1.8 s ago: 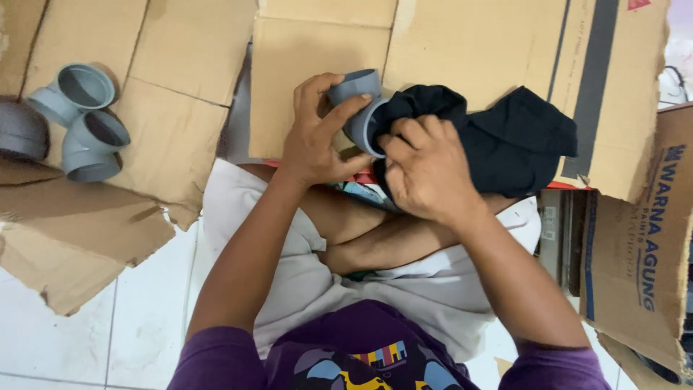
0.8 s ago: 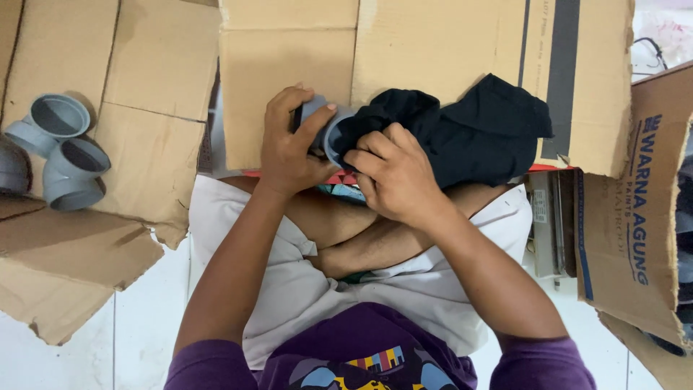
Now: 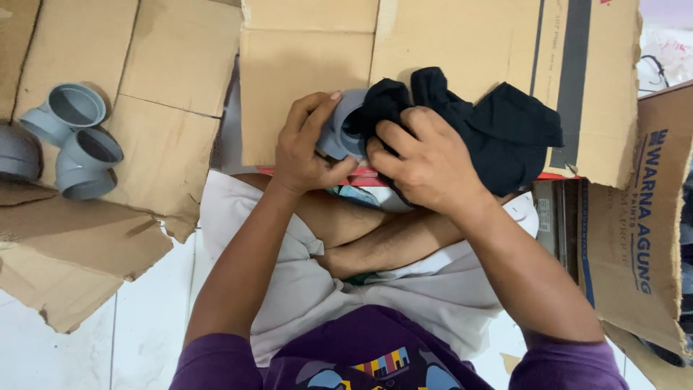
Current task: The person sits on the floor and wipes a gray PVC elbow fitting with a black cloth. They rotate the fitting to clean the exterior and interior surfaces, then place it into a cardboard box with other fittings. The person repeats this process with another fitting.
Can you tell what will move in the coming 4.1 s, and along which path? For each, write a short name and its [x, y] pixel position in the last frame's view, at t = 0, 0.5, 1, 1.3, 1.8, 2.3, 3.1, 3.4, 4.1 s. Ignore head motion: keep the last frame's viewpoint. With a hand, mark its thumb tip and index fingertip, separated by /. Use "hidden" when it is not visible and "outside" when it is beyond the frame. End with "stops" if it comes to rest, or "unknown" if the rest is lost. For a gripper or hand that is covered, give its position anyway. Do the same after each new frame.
gray PVC elbow fitting: [344, 125] [334, 123] [346, 116] [338, 129] [360, 105] [356, 108] [360, 108] [358, 106] [355, 115]
black cloth: [476, 130] [471, 131] [461, 138] [457, 134] [464, 135] [465, 134] [462, 136] [461, 137] [474, 134]
left hand: [357, 148]/[339, 96] [360, 153]/[310, 83] [342, 141]/[333, 92] [347, 139]/[337, 95] [363, 147]/[342, 98] [370, 159]/[352, 109] [371, 149]/[359, 112] [367, 149]/[357, 108] [374, 146]/[364, 108]
right hand: [378, 154]/[372, 151] [363, 150]/[358, 144] [380, 149]/[352, 142] [378, 134]/[365, 147] [373, 152]/[371, 148] [372, 161]/[362, 151] [354, 176]/[370, 149] [364, 179]/[360, 151] [384, 158]/[383, 152]

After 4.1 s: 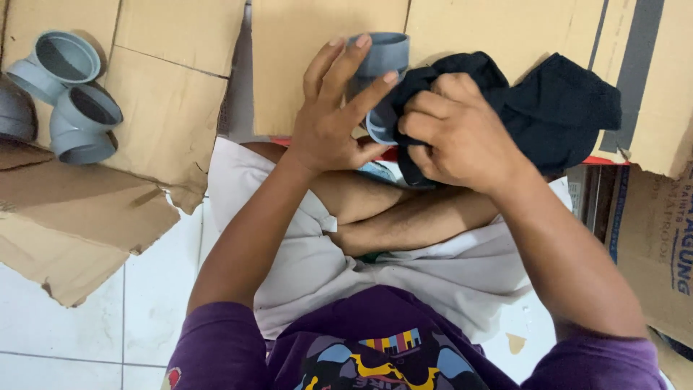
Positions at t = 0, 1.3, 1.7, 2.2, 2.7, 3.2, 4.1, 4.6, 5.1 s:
gray PVC elbow fitting: [380, 85] [385, 103] [391, 94] [379, 97] [371, 103] [376, 100] [377, 105] [372, 108] [369, 116]
black cloth: [520, 114] [529, 123] [530, 119] [515, 126] [508, 128] [507, 130] [510, 131] [514, 130] [501, 135]
left hand: [398, 122]/[392, 77] [393, 117]/[384, 82] [395, 131]/[381, 79] [396, 145]/[358, 79] [370, 121]/[369, 66] [363, 126]/[363, 72] [391, 150]/[370, 105] [390, 150]/[360, 119] [391, 145]/[370, 106]
right hand: [410, 136]/[410, 131] [404, 136]/[417, 112] [431, 125]/[421, 121] [393, 139]/[395, 127] [403, 135]/[378, 139] [395, 140]/[385, 132] [405, 144]/[396, 151] [414, 148]/[405, 152] [403, 161]/[390, 153]

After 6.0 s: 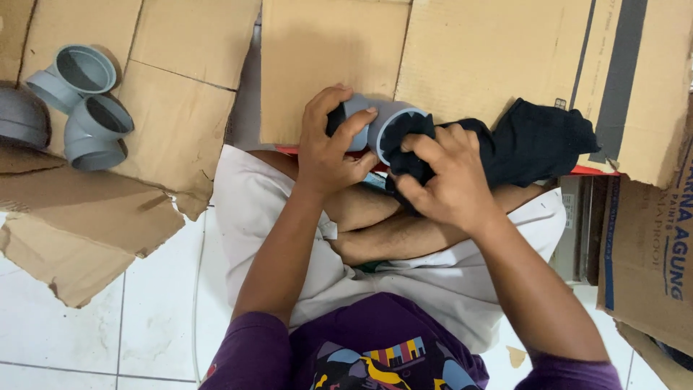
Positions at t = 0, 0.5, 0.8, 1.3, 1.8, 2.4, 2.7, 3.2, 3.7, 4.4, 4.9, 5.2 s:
gray PVC elbow fitting: [378, 124] [378, 120] [391, 114] [387, 133] [375, 144] [374, 122] [383, 121] [393, 112] [402, 115] [399, 115] [396, 116] [381, 121]
black cloth: [504, 146] [499, 150] [515, 144] [524, 144] [497, 148] [512, 142] [518, 141] [514, 142] [496, 148] [497, 153] [463, 146] [494, 144]
left hand: [387, 135]/[375, 111] [378, 139]/[364, 112] [393, 159]/[372, 114] [390, 177]/[356, 112] [394, 176]/[363, 110] [373, 140]/[356, 94] [371, 143]/[373, 98] [389, 157]/[386, 106] [404, 158]/[390, 113] [402, 158]/[389, 123] [400, 154]/[377, 114] [389, 160]/[372, 113]
right hand: [401, 176]/[403, 149] [398, 168]/[400, 143] [441, 136]/[425, 128] [429, 142]/[408, 136] [410, 173]/[396, 157] [401, 166]/[393, 129] [403, 158]/[407, 138] [410, 151]/[409, 142] [405, 184]/[385, 150] [407, 188]/[391, 151] [473, 133]/[468, 125] [403, 148]/[409, 107]

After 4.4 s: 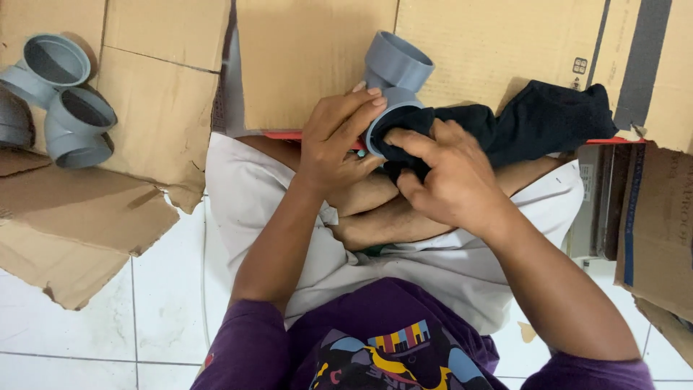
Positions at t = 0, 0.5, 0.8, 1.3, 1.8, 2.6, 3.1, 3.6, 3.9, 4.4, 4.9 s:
gray PVC elbow fitting: [394, 92] [391, 93] [374, 99] [375, 84] [362, 99] [362, 90] [369, 94] [381, 90] [390, 85] stops
black cloth: [507, 128] [468, 122] [503, 120] [435, 144] [423, 58] [430, 77] [436, 77] [443, 127] [447, 127] [421, 151] [408, 158]
left hand: [400, 140]/[383, 102] [398, 136]/[369, 92] [387, 142]/[364, 91] [403, 151]/[354, 63] [384, 139]/[364, 73] [373, 121]/[360, 77] [372, 118]/[360, 73] [388, 124]/[357, 70] [392, 120]/[368, 72] [390, 117]/[369, 80] [395, 115]/[370, 76]
right hand: [407, 171]/[388, 132] [479, 106]/[473, 98] [400, 129]/[404, 82] [455, 120]/[467, 146] [402, 110]/[398, 97] [388, 121]/[389, 107] [404, 134]/[396, 116] [457, 65]/[471, 99] [483, 84]/[490, 70] [414, 144]/[410, 107] [414, 134]/[410, 109]

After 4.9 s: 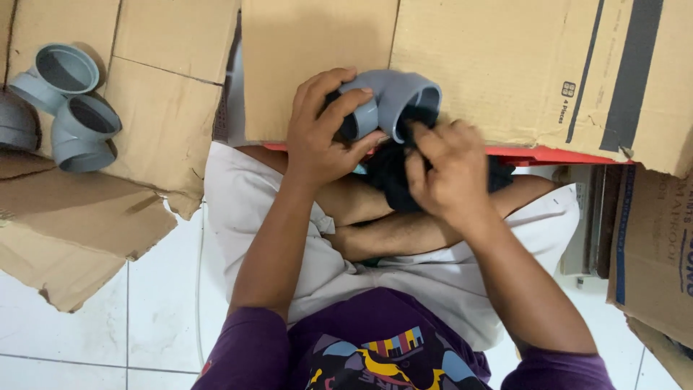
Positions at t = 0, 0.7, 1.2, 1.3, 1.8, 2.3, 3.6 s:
gray PVC elbow fitting: [387, 102] [386, 105] [380, 102] [381, 99] [373, 104] [377, 94] [389, 113]
black cloth: [403, 171] [396, 175] [395, 177] [393, 176] [401, 177] [398, 173] [427, 152]
left hand: [390, 130]/[367, 92] [386, 131]/[370, 106] [374, 131]/[364, 109] [377, 132]/[365, 107] [369, 140]/[358, 84] [370, 138]/[370, 87] [362, 160]/[352, 83]
right hand: [409, 148]/[405, 124] [414, 152]/[408, 136] [389, 136]/[400, 138] [384, 130]/[406, 135] [394, 131]/[389, 136] [400, 131]/[394, 133] [417, 142]/[469, 61]

